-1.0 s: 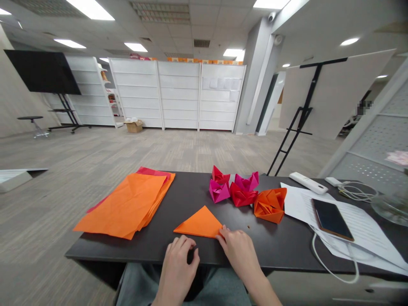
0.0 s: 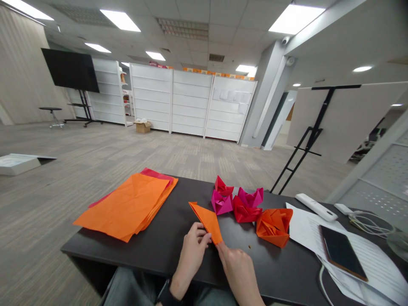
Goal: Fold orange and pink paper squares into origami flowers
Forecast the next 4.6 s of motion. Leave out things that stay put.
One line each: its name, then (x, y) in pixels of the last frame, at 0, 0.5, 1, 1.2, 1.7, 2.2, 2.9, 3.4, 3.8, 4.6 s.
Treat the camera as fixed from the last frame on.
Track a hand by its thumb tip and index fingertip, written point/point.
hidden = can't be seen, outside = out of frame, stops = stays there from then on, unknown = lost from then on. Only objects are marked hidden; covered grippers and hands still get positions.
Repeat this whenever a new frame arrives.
orange folded origami paper: (208, 222) (208, 221) (203, 228) (202, 228) (202, 243) (202, 246) (202, 249) (200, 254) (200, 254) (198, 257)
left hand: (211, 232)/(209, 230) (210, 235)/(210, 232) (203, 229)/(206, 229) (199, 231)/(202, 233) (196, 230)/(198, 227) (188, 232)/(195, 227) (184, 244)/(198, 241) (182, 281)/(205, 268) (186, 300)/(206, 273) (169, 305)/(187, 256)
right hand: (223, 248)/(221, 250) (214, 240)/(209, 228) (210, 240)/(202, 225) (213, 240)/(207, 222) (213, 232)/(210, 237) (213, 232)/(210, 232) (222, 247)/(203, 234) (222, 261)/(201, 243) (211, 290)/(196, 250) (201, 254)/(196, 231)

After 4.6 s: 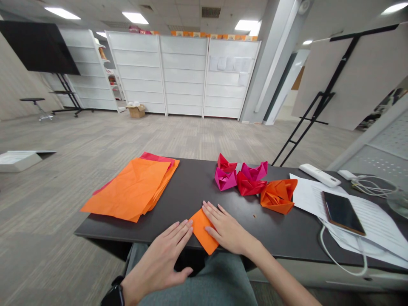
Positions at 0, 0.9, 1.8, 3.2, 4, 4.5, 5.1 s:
orange folded origami paper: (205, 230) (208, 233) (205, 227) (204, 227) (197, 227) (199, 232) (198, 228)
left hand: (183, 270)/(195, 231) (203, 263)/(207, 237) (191, 235)/(201, 235) (192, 247)/(201, 241) (187, 253)/(198, 244) (195, 241)/(196, 247) (195, 211)/(197, 209)
right hand: (208, 228)/(202, 208) (222, 255)/(216, 227) (220, 239)/(223, 216) (219, 240)/(216, 224) (210, 250)/(204, 234) (208, 249)/(203, 233) (207, 232)/(197, 219)

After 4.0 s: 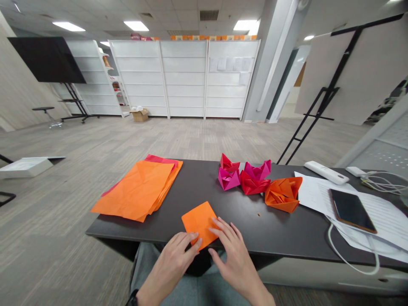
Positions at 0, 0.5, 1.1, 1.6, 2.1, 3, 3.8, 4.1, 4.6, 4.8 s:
orange folded origami paper: (201, 225) (203, 230) (203, 226) (204, 224) (203, 228) (209, 233) (209, 220) stops
left hand: (192, 251)/(203, 242) (200, 239)/(201, 244) (199, 210)/(201, 208) (200, 250)/(201, 221) (183, 249)/(193, 226) (210, 265)/(209, 278) (201, 218)/(201, 223) (199, 215)/(202, 217) (208, 246)/(212, 222) (203, 250)/(210, 222)
right hand: (215, 248)/(209, 233) (213, 247)/(208, 231) (212, 230)/(202, 218) (203, 247)/(194, 224) (224, 250)/(214, 225) (218, 255)/(210, 232) (219, 217)/(216, 219) (218, 215)/(211, 212) (211, 245)/(204, 221) (224, 252)/(216, 227)

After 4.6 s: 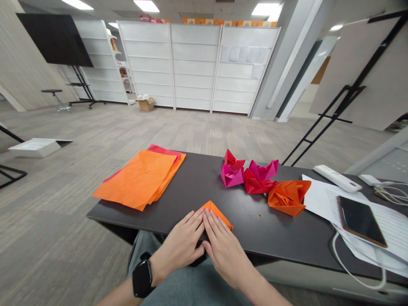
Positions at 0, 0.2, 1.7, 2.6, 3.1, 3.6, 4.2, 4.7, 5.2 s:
orange folded origami paper: (211, 216) (210, 215) (204, 212) (208, 214) (208, 219) (209, 221) (209, 221) (206, 214) (205, 209)
left hand: (206, 241)/(212, 218) (201, 245)/(210, 218) (198, 208)/(195, 201) (193, 211)/(202, 208) (191, 229)/(208, 225) (198, 256)/(212, 232) (196, 277)/(212, 237) (199, 216)/(199, 208) (198, 208)/(198, 202)
right hand: (209, 240)/(204, 217) (222, 249)/(215, 223) (214, 222)/(209, 218) (224, 214)/(216, 210) (227, 231)/(209, 215) (216, 249)/(206, 226) (223, 243)/(212, 224) (217, 223)/(215, 205) (219, 208)/(215, 205)

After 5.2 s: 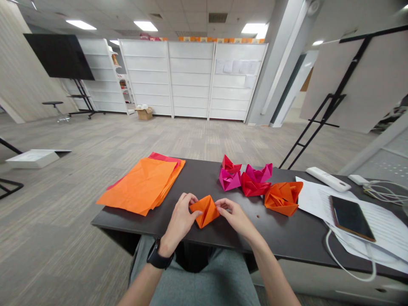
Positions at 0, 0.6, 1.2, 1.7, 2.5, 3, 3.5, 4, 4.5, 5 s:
orange folded origami paper: (205, 211) (206, 210) (209, 214) (209, 214) (208, 216) (210, 217) (212, 215) (212, 215) (210, 215) (213, 222)
left hand: (198, 211)/(198, 205) (200, 201)/(199, 203) (201, 211)/(202, 207) unknown
right hand: (218, 209)/(214, 207) (220, 205)/(214, 206) (223, 206)/(216, 207) (221, 205)/(217, 207) (224, 209)/(221, 212) (230, 213)/(227, 215) (230, 213)/(225, 212) (229, 213)/(223, 207) (228, 208)/(224, 210) (228, 209)/(224, 210)

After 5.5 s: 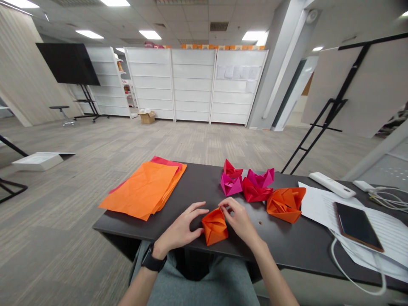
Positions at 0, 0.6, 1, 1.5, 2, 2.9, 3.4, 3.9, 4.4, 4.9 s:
orange folded origami paper: (215, 227) (222, 225) (220, 223) (218, 224) (217, 224) (219, 222) (222, 221) (223, 228) (222, 223) (223, 221)
left hand: (201, 229)/(210, 216) (215, 223)/(216, 199) (219, 223)/(220, 201) (212, 222)/(213, 213) (210, 222)/(209, 211) (212, 221)/(209, 213) (212, 232)/(210, 203) (210, 219)/(212, 206) (207, 216)/(206, 203) (216, 214)/(220, 201)
right hand: (223, 207)/(219, 209) (241, 227)/(240, 221) (225, 225)/(225, 213) (232, 224)/(229, 215) (234, 224)/(232, 215) (229, 221)/(229, 215) (232, 214)/(227, 209) (219, 209)/(213, 208) (217, 212)/(213, 203) (236, 225)/(232, 211)

